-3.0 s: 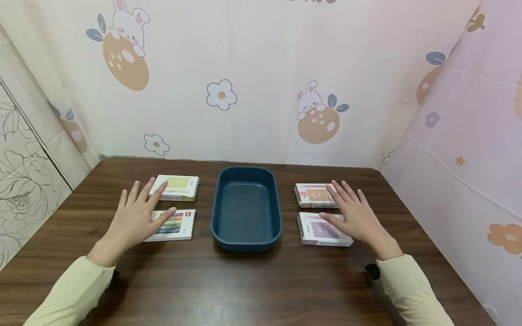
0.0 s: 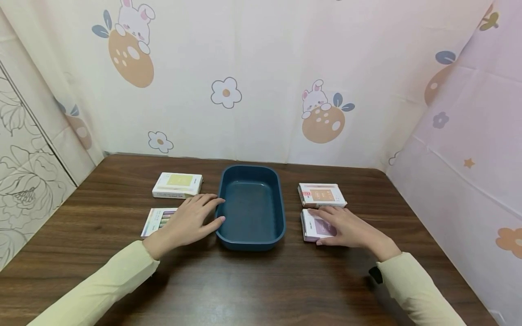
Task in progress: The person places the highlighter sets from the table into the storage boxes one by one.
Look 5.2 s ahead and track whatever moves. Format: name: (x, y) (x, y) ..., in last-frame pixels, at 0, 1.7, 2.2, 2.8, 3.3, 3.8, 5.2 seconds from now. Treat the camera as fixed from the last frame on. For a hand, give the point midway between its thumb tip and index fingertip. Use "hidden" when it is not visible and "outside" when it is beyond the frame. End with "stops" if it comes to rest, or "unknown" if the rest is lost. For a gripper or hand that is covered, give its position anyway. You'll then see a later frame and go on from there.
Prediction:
white and purple highlighter box: (327, 225) (290, 180) (272, 178) (255, 181) (252, 188) (251, 192) (250, 193)
right hand: (322, 227) (287, 182) (266, 179) (248, 184) (245, 190) stops

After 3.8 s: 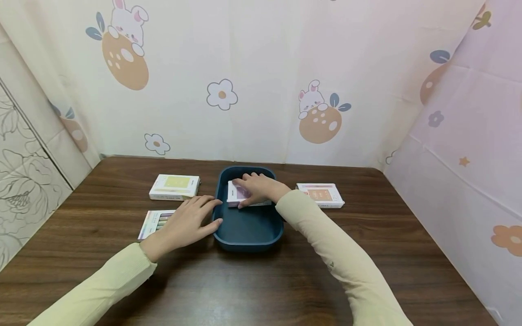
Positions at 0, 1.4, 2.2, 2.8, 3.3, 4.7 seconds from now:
right hand: (242, 194) (243, 193) (258, 183) (284, 179) (306, 185) (319, 195)

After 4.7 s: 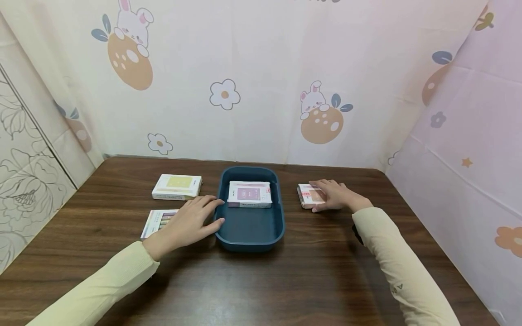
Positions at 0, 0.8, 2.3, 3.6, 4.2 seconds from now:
white and orange highlighter box: (321, 196) (320, 196) (299, 179) (258, 186) (251, 185)
right hand: (320, 196) (319, 196) (299, 181) (255, 187) (248, 187)

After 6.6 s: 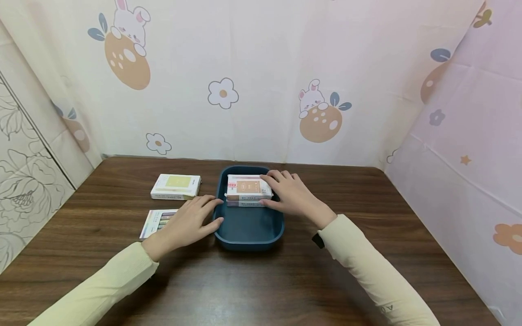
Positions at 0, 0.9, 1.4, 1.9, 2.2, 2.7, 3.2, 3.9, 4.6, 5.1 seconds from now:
white rainbow highlighter box: (164, 221) (164, 221) (164, 221) (164, 221) (164, 221) (164, 221) (164, 221) (171, 222) (171, 217) (177, 204)
left hand: (229, 211) (229, 211) (230, 211) (222, 205) (209, 205) (198, 214) (195, 223) (194, 226) (194, 219) (201, 206)
right hand: (268, 189) (283, 206) stops

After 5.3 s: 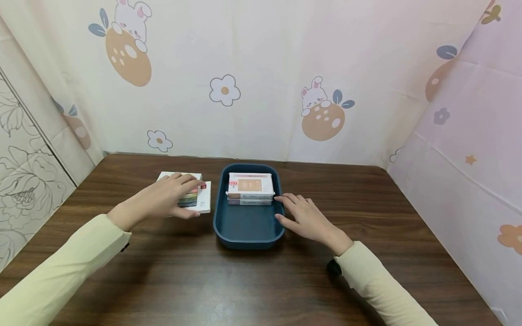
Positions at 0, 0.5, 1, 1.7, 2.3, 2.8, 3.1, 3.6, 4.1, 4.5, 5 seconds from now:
white rainbow highlighter box: (184, 198) (205, 200) (226, 200) (246, 204) (248, 210) (249, 215) (249, 218) (249, 221) (249, 217) stops
left hand: (208, 200) (230, 201) (251, 201) (269, 205) (272, 212) (273, 218) (273, 221) (273, 224) (272, 221) (272, 219) (266, 209)

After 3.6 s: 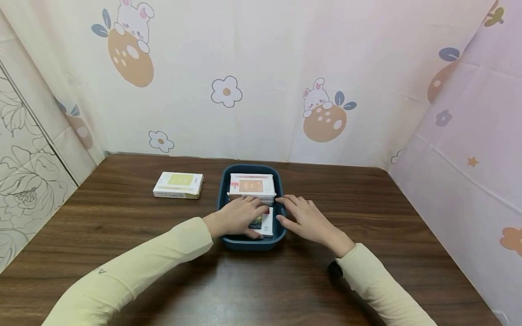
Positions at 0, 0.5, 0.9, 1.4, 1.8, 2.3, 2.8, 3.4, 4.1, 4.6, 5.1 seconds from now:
left hand: (274, 225) (274, 223) (273, 220) (268, 210) (254, 199) (230, 184) (206, 183) (197, 184) stops

